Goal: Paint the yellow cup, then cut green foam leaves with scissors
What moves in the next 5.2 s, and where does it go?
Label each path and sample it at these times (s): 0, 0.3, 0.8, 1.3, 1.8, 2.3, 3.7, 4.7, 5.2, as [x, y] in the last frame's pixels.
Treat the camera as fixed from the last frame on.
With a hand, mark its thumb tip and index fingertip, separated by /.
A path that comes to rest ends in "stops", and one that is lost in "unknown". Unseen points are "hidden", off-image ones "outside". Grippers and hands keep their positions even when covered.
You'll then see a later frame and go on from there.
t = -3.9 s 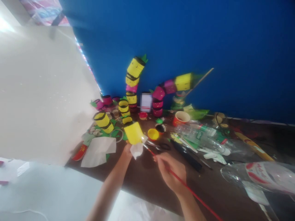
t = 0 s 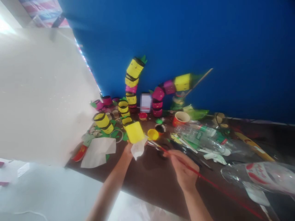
long red paintbrush: [199, 175] [192, 180] [189, 179] [189, 179] [186, 180] [186, 180] [180, 178] [177, 179] [189, 186]
right hand: [172, 155]/[168, 152] [165, 158]/[162, 156] [165, 158]/[162, 155] [167, 158]/[163, 156] [165, 160]/[161, 158] [167, 162]/[162, 159] [159, 156]/[155, 151] [158, 159]/[152, 156] [161, 165]/[157, 165]

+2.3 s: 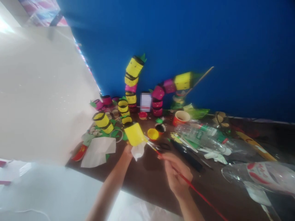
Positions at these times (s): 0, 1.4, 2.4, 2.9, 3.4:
long red paintbrush: [186, 180] [180, 178] [177, 179] [188, 187] [181, 178]
right hand: [166, 162]/[162, 159] [159, 156]/[154, 151] [157, 159]/[152, 156] [161, 165]/[156, 165] [159, 157]/[156, 155]

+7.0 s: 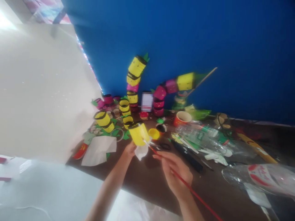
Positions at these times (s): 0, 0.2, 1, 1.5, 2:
long red paintbrush: [182, 180] [179, 179] [175, 179] [175, 180] [174, 183]

